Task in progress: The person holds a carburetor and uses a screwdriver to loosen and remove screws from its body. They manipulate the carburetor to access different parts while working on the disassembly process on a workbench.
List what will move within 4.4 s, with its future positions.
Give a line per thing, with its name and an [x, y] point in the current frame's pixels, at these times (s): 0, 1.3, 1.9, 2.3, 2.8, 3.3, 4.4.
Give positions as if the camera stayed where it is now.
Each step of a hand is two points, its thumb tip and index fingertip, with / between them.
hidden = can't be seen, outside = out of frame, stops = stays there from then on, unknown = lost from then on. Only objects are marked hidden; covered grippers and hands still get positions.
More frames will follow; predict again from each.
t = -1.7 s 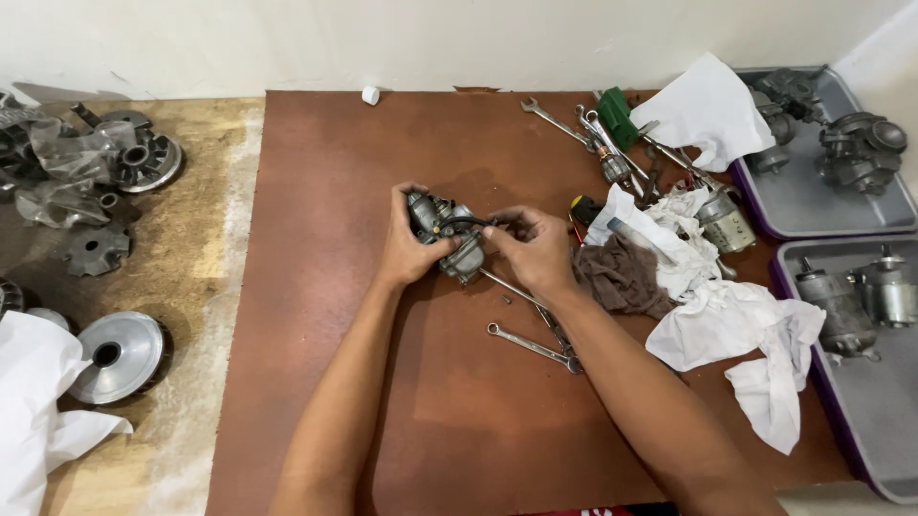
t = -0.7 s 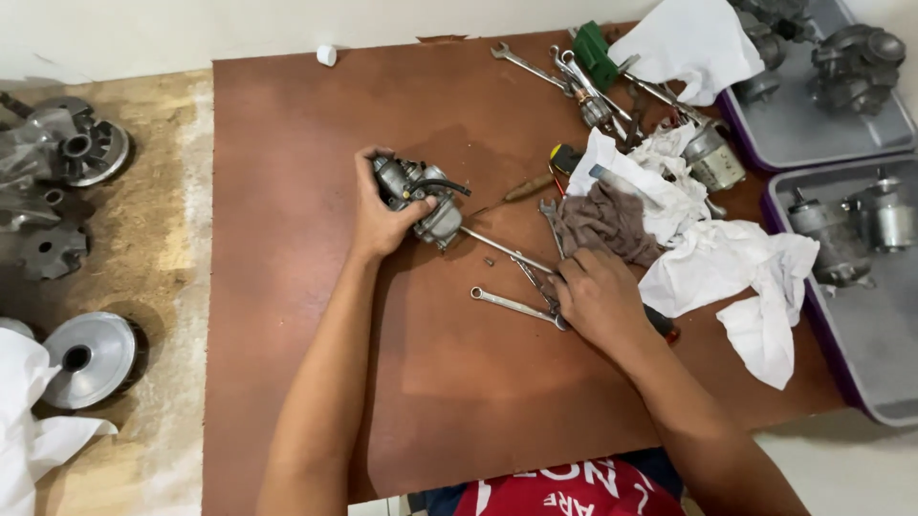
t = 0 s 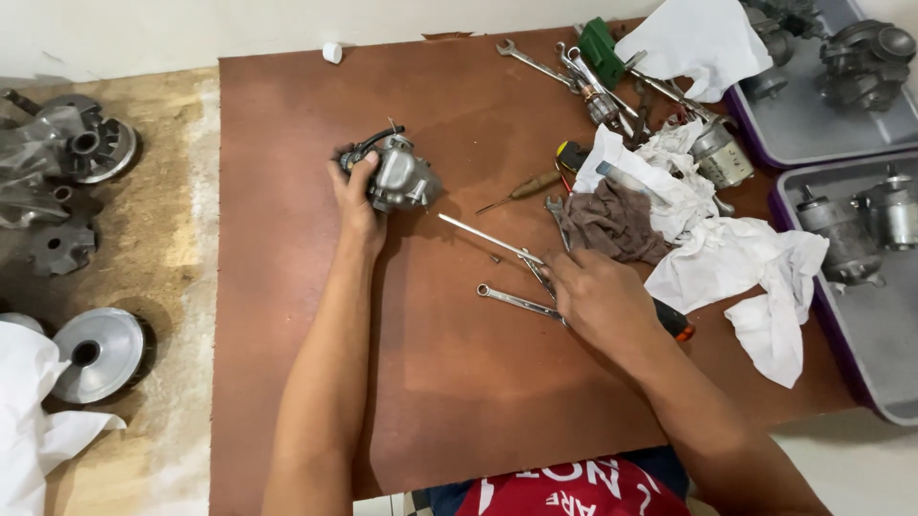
long screwdriver with red and black handle: [562, 275] [686, 205] [609, 229] [555, 276] [541, 282] stops
left hand: [374, 150]/[351, 145] [362, 153]/[359, 146] [351, 156]/[372, 151] [363, 160]/[350, 144] [378, 159]/[351, 144] [387, 162]/[352, 144] [397, 168]/[357, 143]
right hand: [558, 272]/[555, 274] [667, 233]/[664, 225] [613, 290]/[615, 243] [596, 327]/[584, 291] stops

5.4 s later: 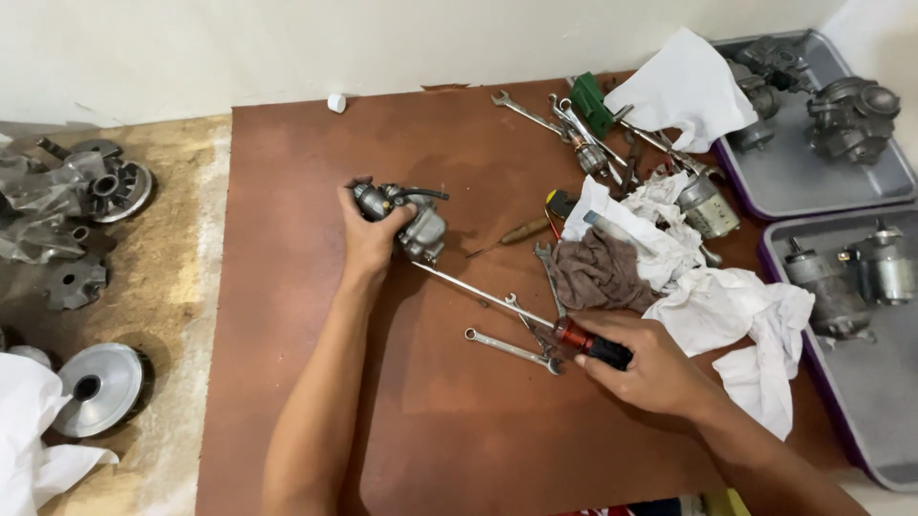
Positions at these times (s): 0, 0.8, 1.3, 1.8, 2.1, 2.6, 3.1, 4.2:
grey metal carburetor with black hose: [404, 218] [430, 216] [461, 205] stops
long screwdriver with red and black handle: [531, 317] [529, 322] [535, 308] [548, 332] [557, 333] [551, 324] [549, 324] [559, 328]
left hand: [416, 207]/[370, 177] [442, 197]/[390, 149] [467, 170]/[441, 147] [487, 189]/[441, 160] [482, 170]/[426, 172] [467, 160]/[424, 182] stops
right hand: [577, 360]/[570, 321] [581, 367]/[564, 342] [582, 359]/[566, 330] [595, 389]/[583, 359] [599, 392]/[591, 357] [592, 385]/[586, 351] [591, 384]/[582, 351] [602, 390]/[591, 357]

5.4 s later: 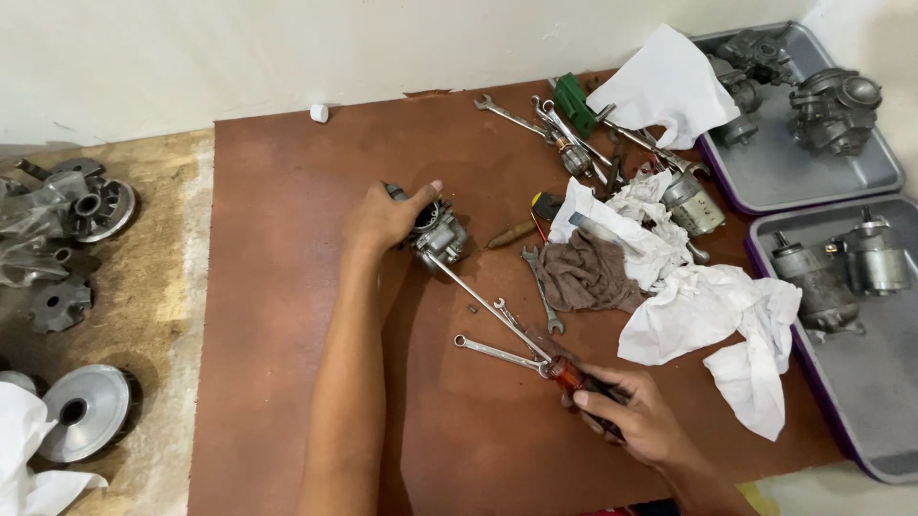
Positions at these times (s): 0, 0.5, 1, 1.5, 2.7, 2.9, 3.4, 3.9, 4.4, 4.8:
long screwdriver with red and black handle: [535, 347] [535, 355] [534, 332] [527, 320] [569, 292] [570, 282] [583, 254] [563, 278] [570, 278] [568, 285]
left hand: [436, 187]/[396, 211] [436, 187]/[386, 199] [433, 188]/[385, 200] [437, 188]/[389, 196] [428, 185]/[380, 199] [428, 184]/[380, 201] [435, 216]/[403, 223] [438, 212]/[407, 226] [446, 214]/[407, 225] [447, 213]/[405, 221]
right hand: [580, 399]/[564, 367] [588, 392]/[562, 404] [569, 371]/[574, 338] [499, 312]/[500, 306] [477, 268]/[487, 269] [479, 263]/[492, 265] [488, 251]/[493, 248] [483, 256]/[486, 254] [484, 253]/[491, 257] [479, 250]/[484, 251]

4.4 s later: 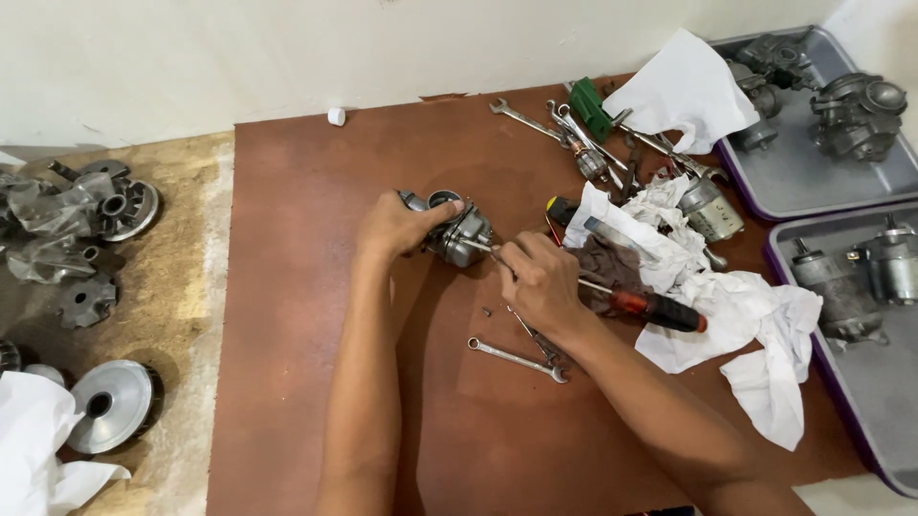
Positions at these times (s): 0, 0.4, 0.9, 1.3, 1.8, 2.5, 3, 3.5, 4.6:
long screwdriver with red and black handle: [584, 282] [581, 290] [576, 288] [578, 294] [570, 309] [573, 309] [571, 318] [570, 328] [596, 306]
left hand: [461, 217]/[422, 228] [463, 215]/[420, 223] [468, 214]/[417, 219] [473, 216]/[420, 220] [476, 226]/[407, 215] stops
right hand: [498, 256]/[505, 260] [493, 253]/[498, 255] [493, 259]/[490, 252] [492, 254]/[485, 250] [481, 263]/[480, 258] [479, 264]/[482, 256] [473, 266]/[478, 258] [473, 266]/[478, 262] [522, 239]/[530, 231]

